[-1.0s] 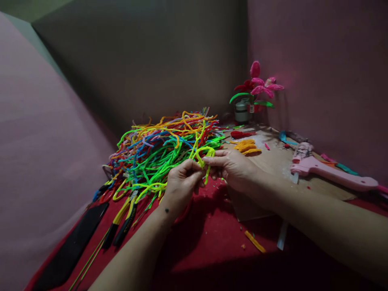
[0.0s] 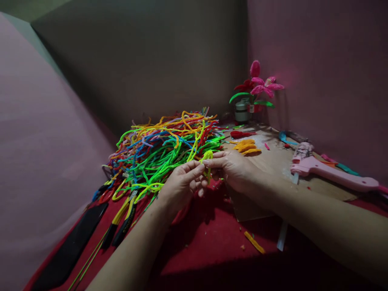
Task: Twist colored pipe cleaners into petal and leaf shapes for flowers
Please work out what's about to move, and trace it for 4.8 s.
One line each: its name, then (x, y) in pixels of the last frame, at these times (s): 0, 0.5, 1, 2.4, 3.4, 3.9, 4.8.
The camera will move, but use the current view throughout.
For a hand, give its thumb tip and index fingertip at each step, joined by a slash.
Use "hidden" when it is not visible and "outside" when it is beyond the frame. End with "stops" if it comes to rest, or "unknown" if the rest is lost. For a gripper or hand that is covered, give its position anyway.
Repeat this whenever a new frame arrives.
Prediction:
neon yellow pipe cleaner petal: (208, 159) (206, 163) (205, 161) (204, 158) (205, 155) (201, 154) (200, 157)
right hand: (201, 162)/(207, 165) (204, 155)/(210, 165) (202, 160)/(208, 165) (203, 168)/(208, 174) (200, 160)/(208, 164) (201, 160)/(203, 164) (203, 154)/(210, 168)

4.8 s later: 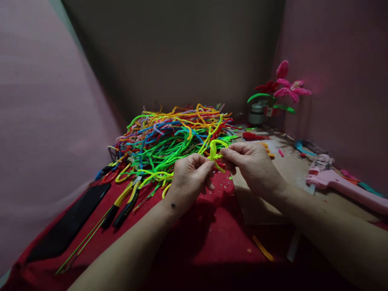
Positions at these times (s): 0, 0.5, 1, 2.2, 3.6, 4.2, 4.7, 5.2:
neon yellow pipe cleaner petal: (216, 150) (220, 148) (222, 155) (220, 157) (215, 162) (214, 163) (212, 164) (213, 169)
left hand: (219, 162)/(214, 169) (217, 160)/(211, 161) (220, 165)/(215, 172) (222, 167)/(219, 168) (219, 169)/(213, 177) (216, 168)/(208, 176) (214, 166)/(207, 174) (216, 163)/(211, 172)
right hand: (221, 148)/(226, 164) (218, 155)/(221, 162) (221, 151)/(227, 158) (215, 158)/(222, 165) (217, 152)/(215, 157) (216, 157)/(217, 162) (214, 156)/(216, 164) (216, 157)/(220, 165)

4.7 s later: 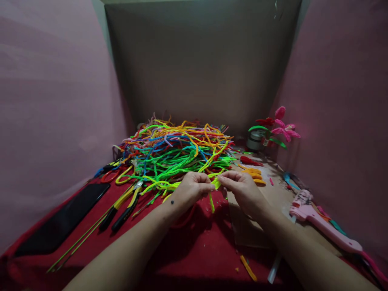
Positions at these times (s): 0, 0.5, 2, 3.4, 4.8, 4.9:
neon yellow pipe cleaner petal: (215, 184) (216, 190) (219, 177) (213, 191) (216, 186) (215, 186)
left hand: (217, 187)/(210, 193) (220, 185)/(214, 192) (219, 180)/(218, 187) (213, 182)/(212, 189) (217, 178)/(214, 185) (218, 176)/(213, 183)
right hand: (218, 178)/(218, 185) (220, 179)/(222, 187) (222, 172)/(220, 184) (210, 197)/(220, 203) (214, 192)/(221, 200) (214, 193)/(221, 200)

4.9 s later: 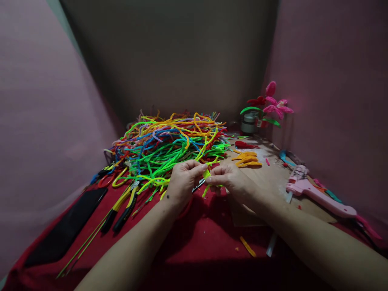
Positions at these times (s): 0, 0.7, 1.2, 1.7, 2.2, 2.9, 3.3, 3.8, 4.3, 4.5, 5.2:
neon yellow pipe cleaner petal: (207, 175) (208, 184) (208, 176) (208, 173) (215, 163) (219, 161) (223, 157) (215, 164) (207, 168) (206, 169) (210, 175)
left hand: (209, 165)/(205, 173) (210, 175)/(206, 176) (207, 165)/(207, 171) (209, 163)/(207, 171) (213, 171)/(207, 178) (222, 175)/(220, 178) (217, 190)/(212, 193) (210, 178)/(203, 186) (212, 172)/(208, 177) (211, 172)/(208, 178) (212, 167)/(208, 175)
right hand: (206, 182)/(214, 188) (210, 191)/(214, 194) (208, 184)/(215, 190) (207, 177)/(213, 184) (211, 167)/(216, 172) (214, 166)/(220, 171) (218, 159)/(221, 165) (213, 168)/(220, 175) (207, 178)/(213, 184) (209, 180)/(214, 185) (213, 183)/(218, 186)

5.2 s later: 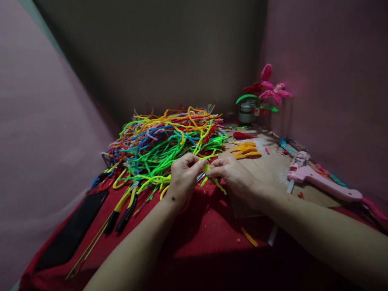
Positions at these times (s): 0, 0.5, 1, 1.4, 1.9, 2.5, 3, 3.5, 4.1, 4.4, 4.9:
neon yellow pipe cleaner petal: (206, 169) (207, 166) (206, 169) (211, 158) (213, 157) (220, 148) (224, 145) (219, 149) (216, 154) (215, 165) (225, 147)
red-handled scissors: (192, 190) (192, 190) (192, 190) (192, 190) (191, 190) (189, 190) (182, 194) (195, 183) (198, 182) (198, 182) (191, 183)
left hand: (207, 161)/(205, 170) (192, 150)/(195, 154) (205, 162)/(204, 164) (206, 161)/(204, 161) (207, 165)/(205, 171) (184, 192)/(179, 193) (181, 200)/(181, 186) (193, 183)/(199, 168) (191, 178)/(193, 174) (190, 182)/(191, 179) (188, 182)/(186, 180)
right hand: (210, 177)/(215, 180) (211, 175)/(217, 177) (209, 178)/(214, 179) (211, 166)/(218, 169) (209, 162)/(219, 169) (217, 153)/(222, 157) (219, 151)/(222, 149) (217, 157)/(219, 155) (214, 167)/(216, 160) (214, 169)/(215, 163) (221, 153)/(224, 152)

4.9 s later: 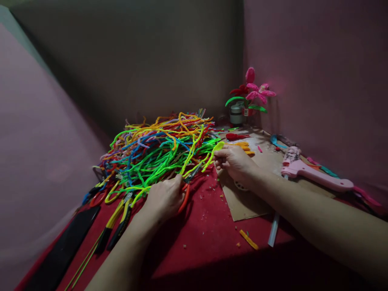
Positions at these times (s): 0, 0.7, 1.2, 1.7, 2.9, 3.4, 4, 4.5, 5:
neon yellow pipe cleaner petal: (217, 149) (203, 167) (208, 161) (226, 157) (225, 162) stops
long neon yellow pipe cleaner: hidden hidden (186, 179) (186, 180) (198, 174) (202, 175) (201, 171) (189, 155) (179, 170)
left hand: (183, 188)/(181, 187) (197, 178)/(200, 179) (193, 176)/(192, 186) (176, 183)/(177, 184) (193, 182)/(192, 189) (193, 185)/(192, 192) (187, 185)/(183, 195) (166, 164)/(166, 166) (128, 157)/(131, 161)
right hand: (213, 155)/(216, 154) (201, 173)/(197, 172) (208, 165)/(205, 170) (232, 153)/(227, 150) (220, 132)/(222, 141) (232, 125)/(232, 130) (241, 119)/(242, 123) (244, 118)/(243, 122) (223, 141)/(225, 142)

